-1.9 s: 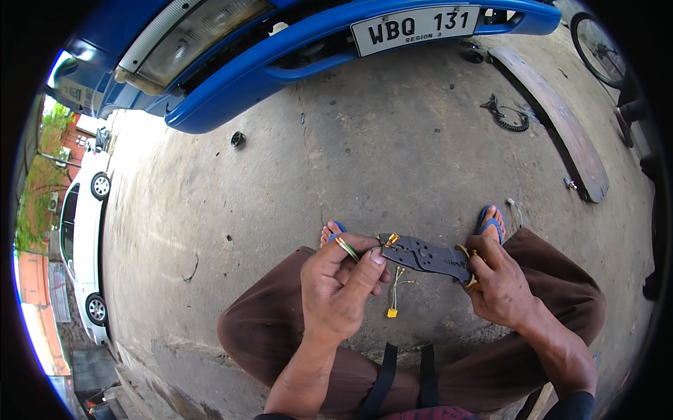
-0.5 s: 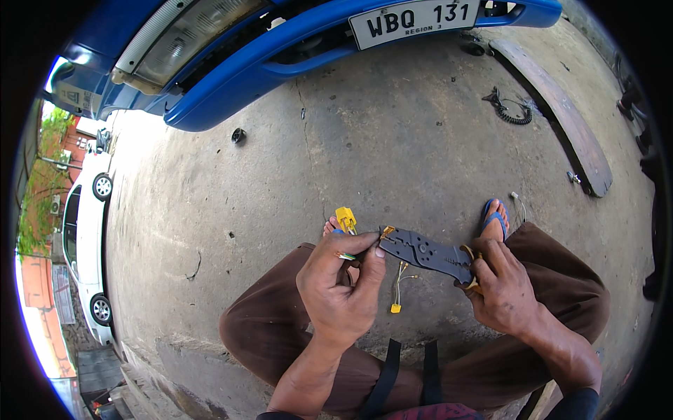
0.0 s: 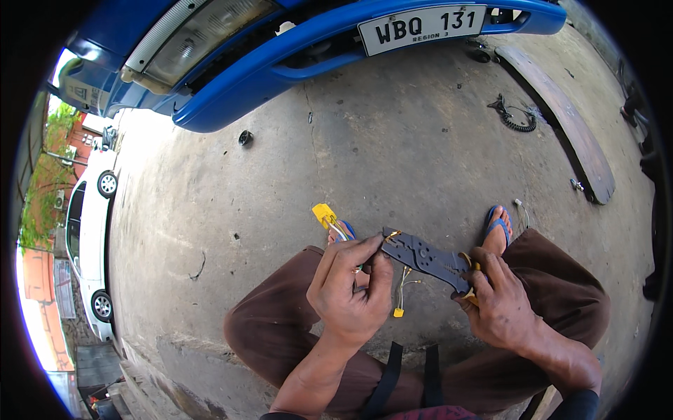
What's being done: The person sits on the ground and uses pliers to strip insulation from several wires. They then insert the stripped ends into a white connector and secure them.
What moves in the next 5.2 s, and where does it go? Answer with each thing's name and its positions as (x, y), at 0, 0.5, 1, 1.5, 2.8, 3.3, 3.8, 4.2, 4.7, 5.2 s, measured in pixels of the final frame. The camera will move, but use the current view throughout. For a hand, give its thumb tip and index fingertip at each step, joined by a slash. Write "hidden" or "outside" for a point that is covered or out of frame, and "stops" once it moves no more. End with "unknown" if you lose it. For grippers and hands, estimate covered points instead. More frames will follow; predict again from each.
crimping pliers with yellow handles: (435, 262) (440, 261) (440, 261) (444, 250) (433, 218) (409, 252) (412, 237) (436, 193) (422, 258) (452, 200)
yellow socket with short wires: (331, 223) (365, 233) (369, 237) (378, 245) (376, 244) (358, 243) (382, 248) (402, 281) (415, 298) (426, 291)
small brass terminal: hidden hidden hidden hidden hidden hidden hidden (442, 226) (441, 241) (440, 258)
left hand: (380, 253)/(374, 243) (382, 253)/(379, 247) (380, 253)/(382, 245) (398, 260)/(395, 252) (385, 245)/(388, 229) (363, 240)/(350, 235) (378, 233)/(379, 230) (406, 253)/(409, 254) (422, 267)/(423, 262) (433, 272)/(424, 258)
right hand: (464, 300)/(470, 273) (479, 289)/(479, 269) (478, 289)/(480, 269) (492, 270)/(470, 242) (440, 240)/(445, 238) (418, 268)/(420, 261) (420, 258)/(425, 248) (459, 237)/(458, 215) (454, 266)/(454, 249) (448, 261)/(450, 260)

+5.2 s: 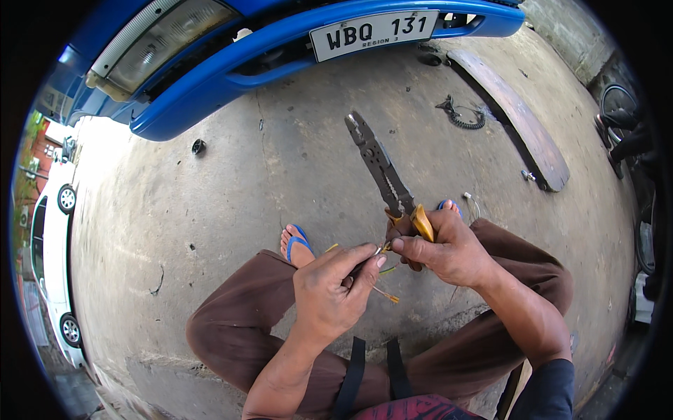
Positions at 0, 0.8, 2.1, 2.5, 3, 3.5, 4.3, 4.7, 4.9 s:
crimping pliers with yellow handles: (393, 191) (392, 193) (396, 246) (392, 244) (387, 247) (379, 248) (377, 240) (373, 249) (369, 250)
yellow socket with short wires: (375, 279) (375, 300) (335, 278) (322, 286) (323, 284) (318, 277) (333, 284) (333, 283) (328, 282)
small brass terminal: (386, 247) (391, 256) (336, 246) (330, 239) (328, 236) (323, 232) (343, 237) (341, 235) (338, 233)
left hand: (380, 260)/(370, 248) (387, 272)/(381, 265) (326, 262)/(333, 251) (323, 251)/(323, 242) (323, 248)/(317, 234) (320, 245)/(315, 232) (335, 254)/(330, 239) (334, 250)/(331, 244) (333, 246)/(330, 241)
right hand: (393, 249)/(396, 248) (396, 256)/(405, 251) (432, 256)/(424, 237) (430, 258)/(427, 242) (428, 266)/(424, 248) (422, 269)/(418, 249) (418, 263)/(401, 231) (409, 273)/(411, 255) (402, 277)/(408, 261)

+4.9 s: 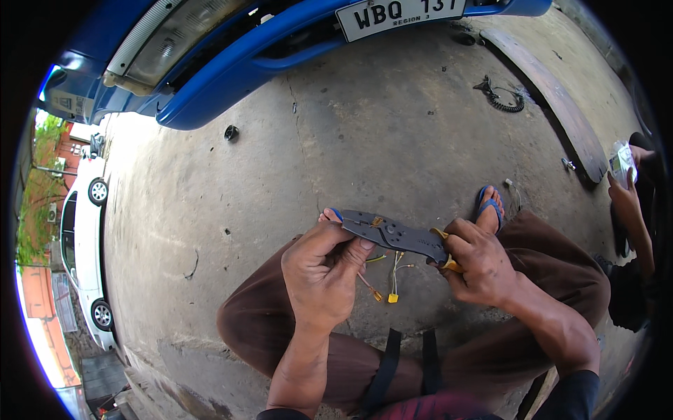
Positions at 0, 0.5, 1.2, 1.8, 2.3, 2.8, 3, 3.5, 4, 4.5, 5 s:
crimping pliers with yellow handles: (410, 239) (411, 237) (432, 191) (434, 186) (414, 222) (416, 218) (415, 220) (402, 218) (413, 224) (440, 229) (439, 234)
yellow socket with short wires: (366, 275) (367, 270) (363, 266) (360, 276) (383, 282) (379, 264) (377, 266) (376, 239) (382, 255) (376, 264) (377, 267)
small brass terminal: (377, 222) (378, 216) (361, 215) (354, 217) hidden hidden hidden hidden hidden (387, 219) (386, 220)
left hand: (372, 237)/(369, 231) (370, 232)/(369, 232) (352, 229)/(360, 229) (349, 236)/(358, 227) (363, 242)/(368, 234) (333, 227)/(336, 221) (340, 233)/(340, 228) (336, 228)/(344, 223) (352, 220)/(356, 212) (378, 230)/(380, 229) unknown
right hand: (442, 269)/(449, 253) (443, 270)/(444, 249) (443, 255)/(441, 248) (447, 243)/(443, 240) (434, 256)/(418, 282) (436, 255)/(443, 238) (444, 254)/(447, 229) (435, 246)/(432, 215) (449, 246)/(447, 217) (477, 250)/(465, 229) (480, 253)/(471, 235)

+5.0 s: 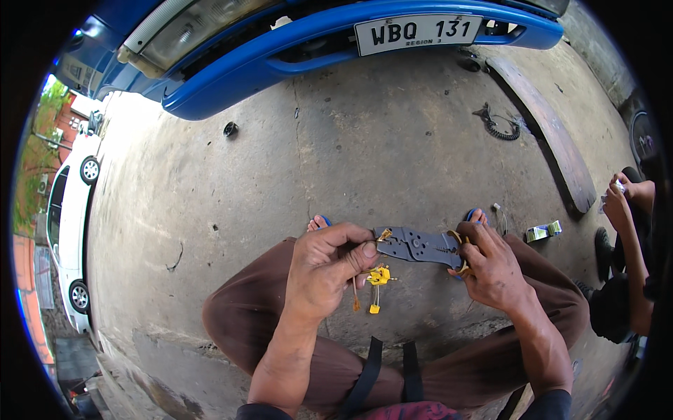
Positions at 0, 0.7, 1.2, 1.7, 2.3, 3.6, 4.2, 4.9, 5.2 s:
crimping pliers with yellow handles: (429, 248) (427, 251) (417, 250) (421, 244) (417, 250) (389, 241) (375, 246) (419, 197) (413, 210)
yellow socket with short wires: (371, 272) (372, 276) (372, 271) (366, 277) (378, 282) (341, 226) (348, 219) (381, 258) (395, 272)
small brass terminal: (382, 229) (380, 230) (373, 220) (377, 226) hidden (318, 193) (327, 204) (360, 216) (383, 228)
right hand: (466, 268)/(459, 250) (462, 273)/(459, 254) (450, 285)/(450, 260) (461, 270)/(455, 248) (446, 281)/(450, 257) (401, 256)/(400, 251) (390, 265)/(389, 257) (429, 245)/(436, 240) (416, 257)/(424, 252)

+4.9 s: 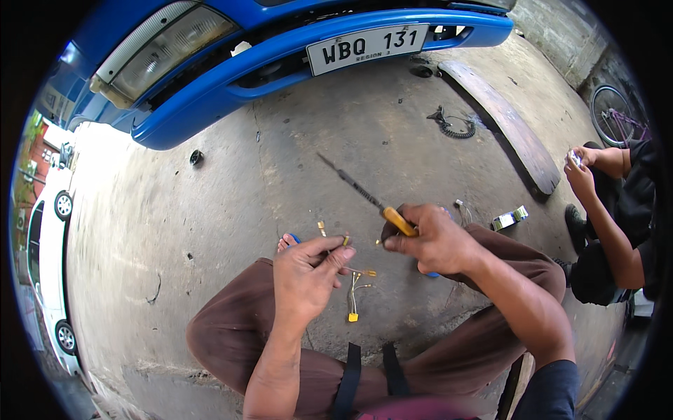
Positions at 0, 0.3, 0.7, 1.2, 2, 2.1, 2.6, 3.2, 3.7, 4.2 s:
crimping pliers with yellow handles: (373, 202) (369, 214) (382, 202) (376, 218) (376, 219) (396, 205) (385, 250) (382, 252) (382, 250) (371, 255)
yellow socket with short wires: (345, 262) (360, 274) (367, 268) (366, 290) (369, 294) (360, 287) (331, 261) (319, 270) (317, 263) (292, 231)
small brass terminal: (321, 226) (344, 235) (337, 230) (354, 241) (362, 244) (349, 233) (304, 215) (301, 217) (293, 218) (283, 218)
small brass terminal: (377, 241) (377, 242) (375, 244) (383, 263) (382, 264) (373, 253) (328, 235) (333, 238) (332, 236) (320, 225)
left hand: (351, 249)/(347, 241) (370, 259)/(363, 252) (369, 248)/(364, 241) (376, 271)/(370, 264) (376, 273)/(373, 265) (368, 263)/(363, 256) (321, 245)/(326, 241) (326, 248)/(325, 242) (324, 242)/(317, 234) (315, 235)/(307, 226)
right hand: (388, 244)/(395, 239) (377, 257)/(385, 252) (380, 246)/(387, 245) (393, 261)/(398, 253) (389, 265)/(394, 249) (397, 259)/(412, 248) (419, 270)/(416, 248) (425, 269)/(420, 251) (423, 271)/(420, 255) (406, 291)/(405, 263)

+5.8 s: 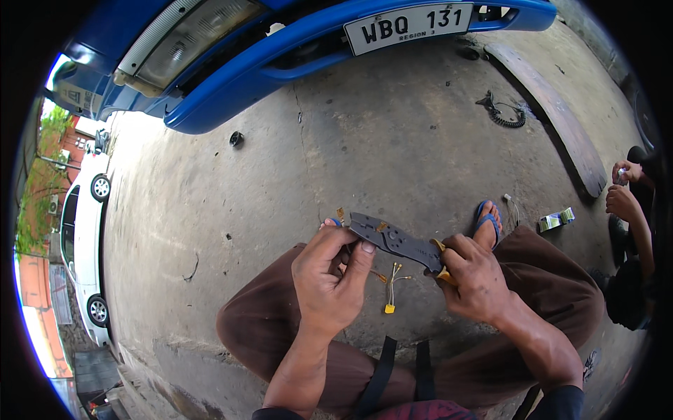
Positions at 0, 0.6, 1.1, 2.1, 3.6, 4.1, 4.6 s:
crimping pliers with yellow handles: (410, 247) (430, 230) (423, 240) (415, 245) (412, 249) (407, 253) (413, 254)
yellow socket with short wires: (353, 252) (364, 243) (369, 254) (345, 249) (358, 252) (350, 274) (368, 273)
small brass terminal: (341, 212) (329, 202) (338, 205) (320, 207) (345, 213) hidden hidden
small brass terminal: (382, 226) (365, 218) (371, 223) (366, 220) (387, 229) hidden hidden
left hand: (370, 244)/(366, 239) (358, 230)/(359, 228) (358, 235)/(363, 230) (356, 235)/(353, 226) (373, 246)/(367, 247) (368, 252)/(362, 251) (382, 254)/(377, 255)
right hand: (445, 278)/(442, 258) (450, 269)/(444, 243) (458, 265)/(453, 244) (453, 276)/(452, 256) (446, 281)/(443, 260) (432, 274)/(417, 255) (425, 258)/(430, 254)

